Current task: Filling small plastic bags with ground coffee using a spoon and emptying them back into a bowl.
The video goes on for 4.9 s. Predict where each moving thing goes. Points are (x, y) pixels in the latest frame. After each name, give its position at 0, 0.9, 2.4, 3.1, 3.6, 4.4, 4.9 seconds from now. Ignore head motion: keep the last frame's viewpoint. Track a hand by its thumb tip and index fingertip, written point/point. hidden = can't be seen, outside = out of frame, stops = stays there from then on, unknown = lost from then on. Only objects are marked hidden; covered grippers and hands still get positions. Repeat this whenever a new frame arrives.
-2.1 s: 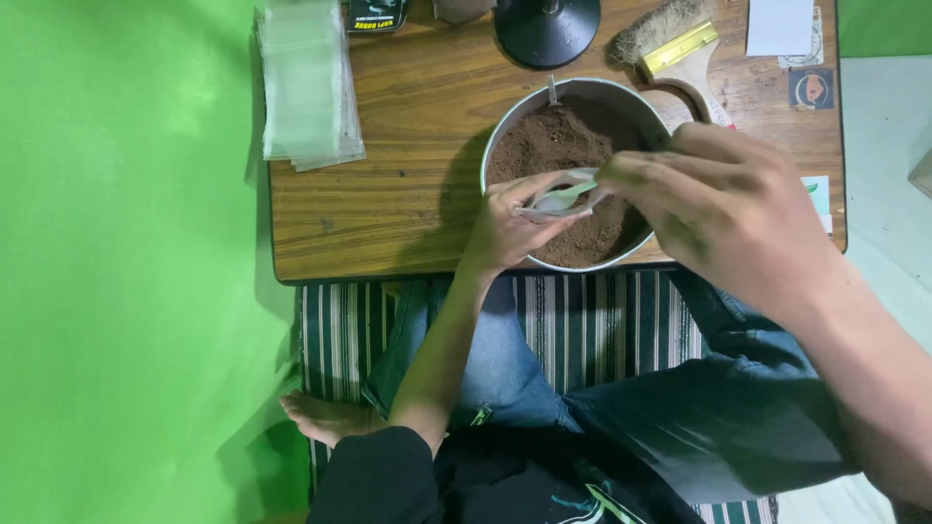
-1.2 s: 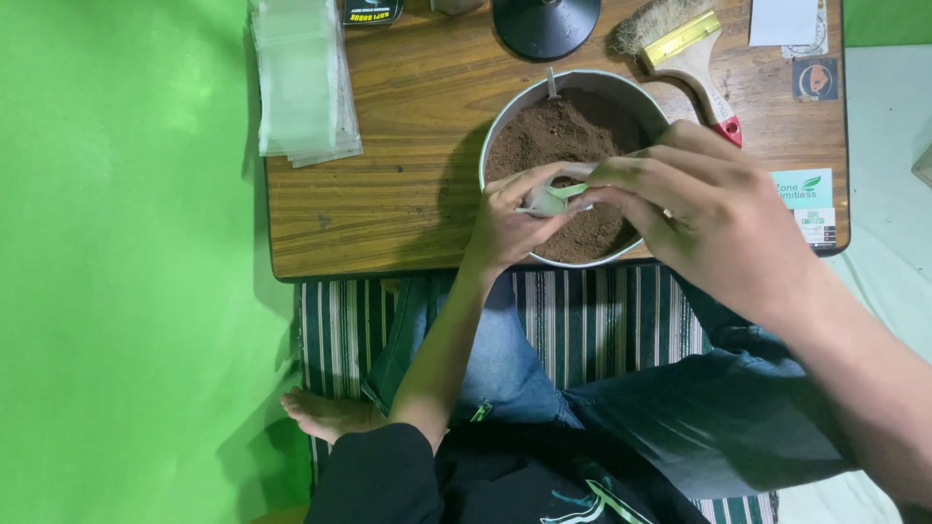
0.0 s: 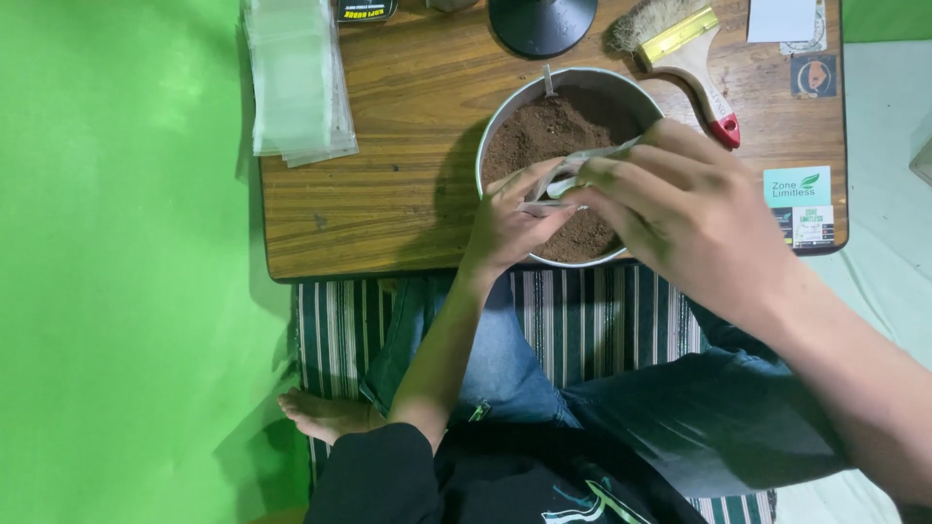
small clear plastic bag: (558, 182) (557, 175) (568, 189) (564, 189) (568, 183) (560, 155) (568, 188)
white plastic spoon: (565, 185) (574, 147) (593, 175) (583, 177) (585, 163) (574, 151) (572, 190)
left hand: (578, 205)/(565, 157) (574, 199)/(559, 153) (581, 238)/(577, 179) (540, 216)/(561, 198) (532, 197)/(571, 156) (563, 187)/(532, 101) (582, 212)/(572, 138)
right hand: (604, 190)/(608, 175) (594, 150)/(597, 135) (631, 156)/(617, 139) (621, 160)/(616, 149) (621, 167)/(603, 144) (609, 163)/(598, 130) (613, 189)/(594, 170)

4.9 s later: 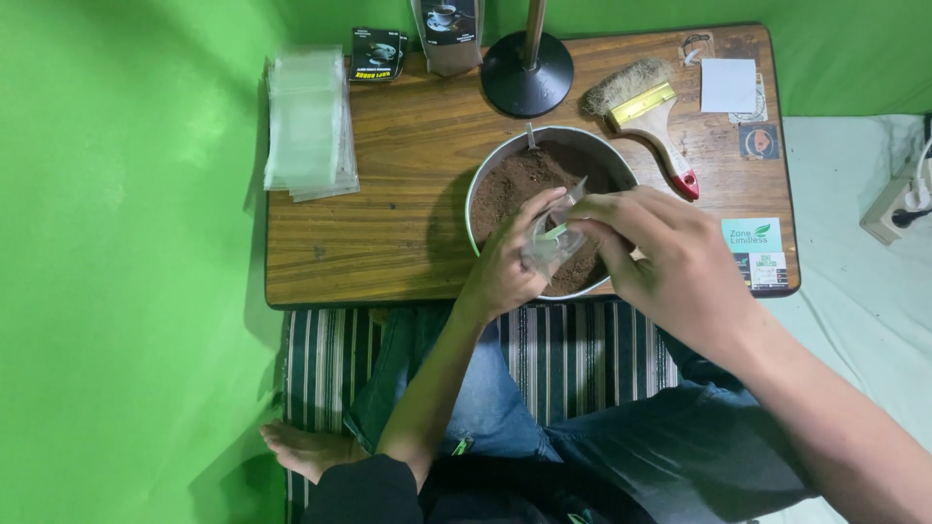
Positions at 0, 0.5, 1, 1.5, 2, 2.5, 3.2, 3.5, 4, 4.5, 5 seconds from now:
small clear plastic bag: (553, 234) (552, 232) (554, 229) (553, 223) (545, 221) (549, 220) (550, 224) (551, 216) stops
white plastic spoon: (558, 230) (557, 230) (548, 227) (547, 227) (551, 219) (561, 234) (562, 229) (548, 226) (544, 231) (553, 229) (602, 208)
left hand: (566, 256)/(557, 191) (569, 253)/(548, 196) (574, 257)/(553, 194) (569, 255)/(548, 193) (573, 251)/(552, 196) (575, 245)/(538, 185) (567, 234)/(537, 185) (558, 234)/(536, 183) (554, 234)/(537, 188) (553, 235)/(537, 183) (567, 232)/(529, 181)
right hand: (592, 231)/(576, 213) (602, 227)/(583, 213) (585, 237)/(570, 217) (584, 237)/(569, 227) (594, 248)/(573, 226) (585, 243)/(588, 201) (597, 220)/(586, 222) (592, 227)/(567, 229) (583, 250)/(552, 256) (596, 237)/(566, 241) (653, 205)/(655, 192)

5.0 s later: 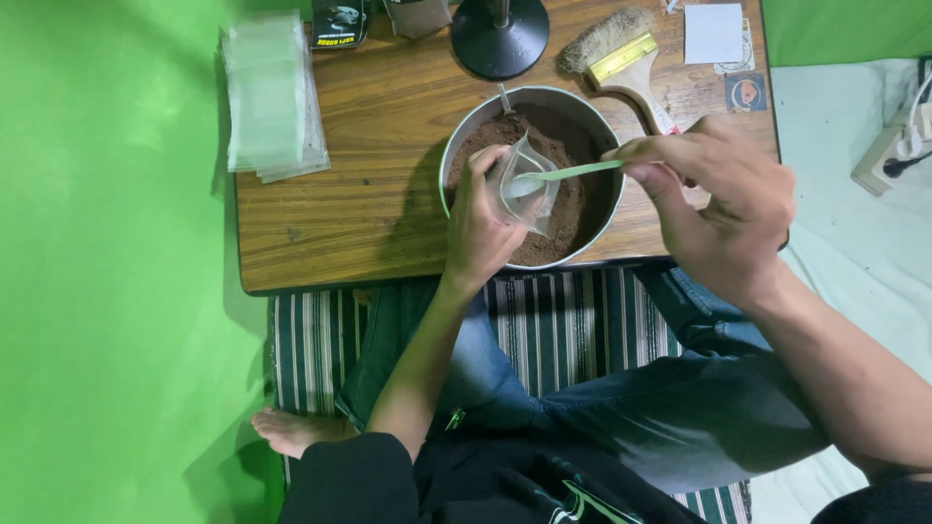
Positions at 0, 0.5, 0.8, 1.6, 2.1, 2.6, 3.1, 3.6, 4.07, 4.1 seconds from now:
small clear plastic bag: (526, 185) (516, 186) (516, 190) (515, 187) (531, 182) (540, 183) (512, 184) (493, 180) stops
white plastic spoon: (574, 172) (632, 121) (596, 176) (617, 155) (686, 100) (575, 172) (685, 99) (596, 150) (624, 133) (630, 127)
left hand: (547, 200)/(502, 148) (542, 195)/(495, 143) (544, 196)/(498, 147) (543, 196)/(497, 146) (542, 196)/(499, 147) (557, 206)/(506, 150) (544, 199)/(501, 155) (546, 201)/(490, 146) (554, 217)/(495, 150) (553, 217)/(495, 150)
right hand: (627, 165)/(629, 151) (693, 97)/(689, 85) (626, 154)/(618, 145) (672, 121)/(667, 116) (794, 52)/(808, 48) (623, 169)/(620, 171) (801, 74)/(815, 64) (634, 126)/(637, 124) (692, 99)/(690, 93) (698, 94)/(697, 87)

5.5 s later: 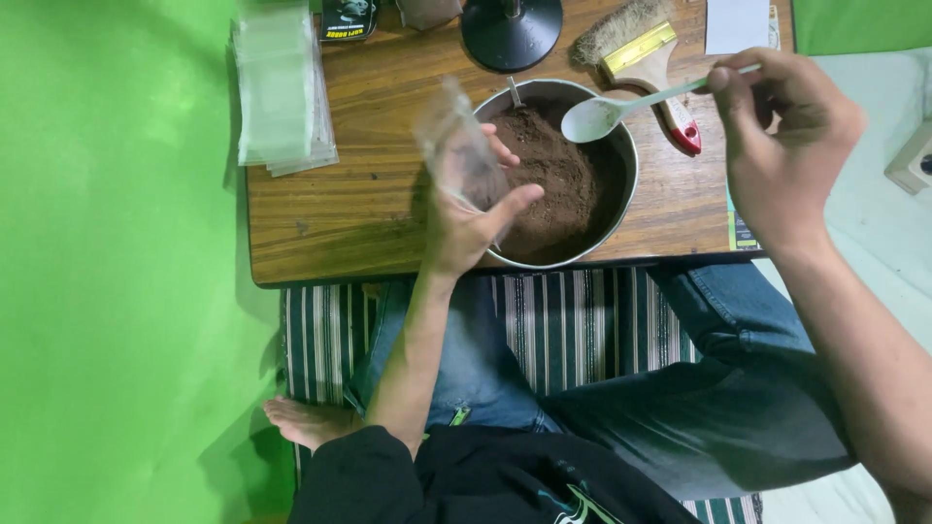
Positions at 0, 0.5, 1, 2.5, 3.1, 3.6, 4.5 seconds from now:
small clear plastic bag: (460, 153) (469, 181) (505, 180) (538, 169) (530, 188) (537, 204) (527, 201)
white plastic spoon: (647, 100) (604, 136) (632, 132) (571, 163) (531, 188) (527, 206) (525, 196)
left hand: (531, 191)/(478, 119) (541, 184)/(470, 130) (560, 200)/(491, 139) (585, 213)/(510, 131) (569, 204)/(518, 143) (576, 214)/(531, 155) (568, 210)/(521, 150)
right hand: (716, 74)/(718, 63) (641, 123)/(640, 111) (693, 105)/(692, 96) (624, 166)/(618, 161) (571, 209)/(549, 202) (577, 218)/(557, 220) (562, 219)/(542, 217)

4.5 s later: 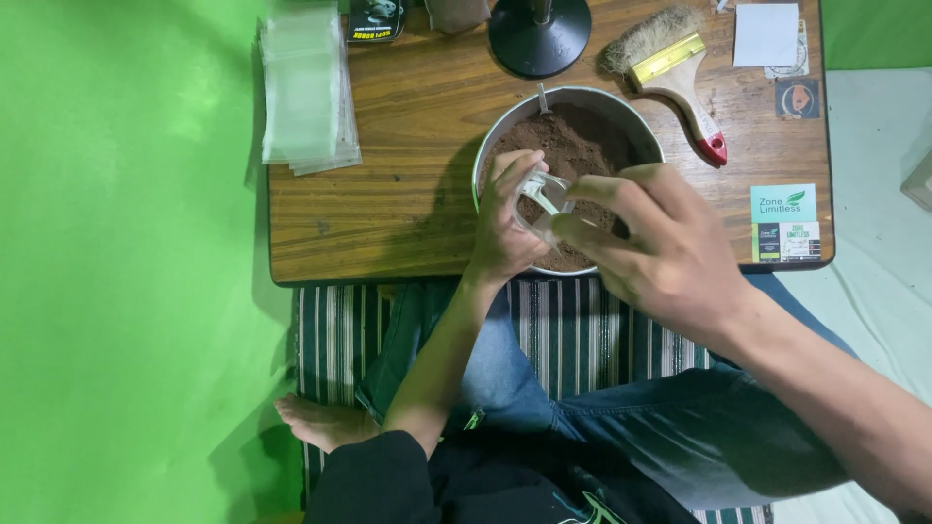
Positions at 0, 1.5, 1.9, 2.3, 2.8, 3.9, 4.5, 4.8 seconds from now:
left hand: (581, 216)/(539, 154) (580, 228)/(538, 164) (586, 228)/(533, 164) (577, 214)/(528, 165) (581, 220)/(527, 156) (570, 199)/(526, 154) stops
right hand: (580, 224)/(560, 222) (586, 234)/(580, 231) (570, 232)/(570, 228) (577, 231)/(569, 227) (593, 207)/(564, 213) (577, 200)/(554, 213) (579, 210)/(550, 214) (583, 201)/(558, 212)

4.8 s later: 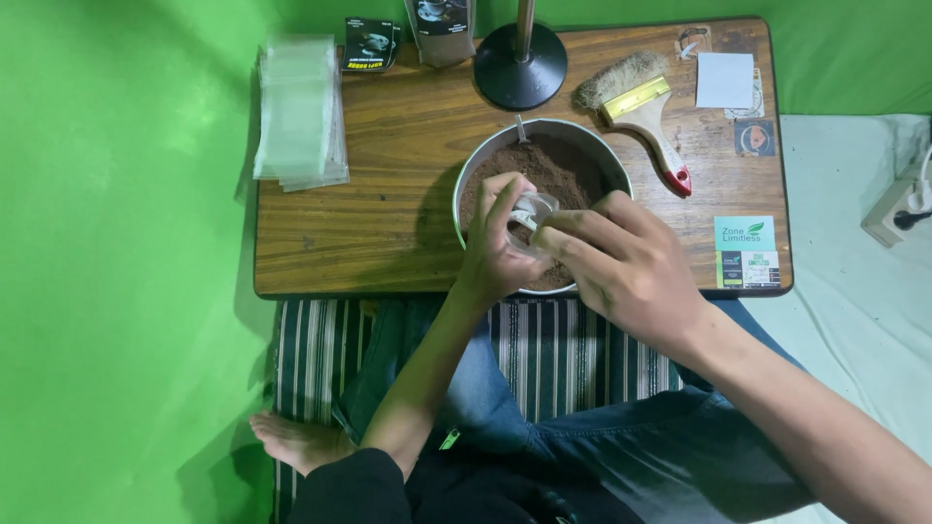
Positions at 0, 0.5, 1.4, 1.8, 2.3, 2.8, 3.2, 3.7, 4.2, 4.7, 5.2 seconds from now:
small clear plastic bag: (530, 223) (531, 235) (507, 219) (473, 215) (467, 216) (481, 200) (513, 194) (554, 192) (547, 214) (541, 220) (541, 222)
white plastic spoon: (526, 221) (529, 226) (620, 182) (614, 194) (588, 213) (607, 187) (651, 143) (613, 163) (552, 207) (542, 216) (540, 221)
left hand: (558, 228)/(517, 181) (561, 234)/(537, 197) (556, 231)/(497, 169) (529, 225)/(454, 165) (529, 228)/(426, 164) (535, 238)/(446, 169) (542, 217)/(490, 159) (570, 222)/(523, 156) (562, 231)/(518, 168) (568, 240)/(522, 165) (563, 231)/(527, 168)
right hand: (562, 227)/(540, 236) (567, 241)/(539, 247) (705, 172)/(714, 157) (647, 177)/(645, 169) (612, 189)/(615, 186) (653, 157)/(649, 152) (719, 110)/(718, 110) (666, 145)/(669, 133) (587, 216)/(572, 209) (576, 230)/(566, 228) (581, 229)/(566, 224)

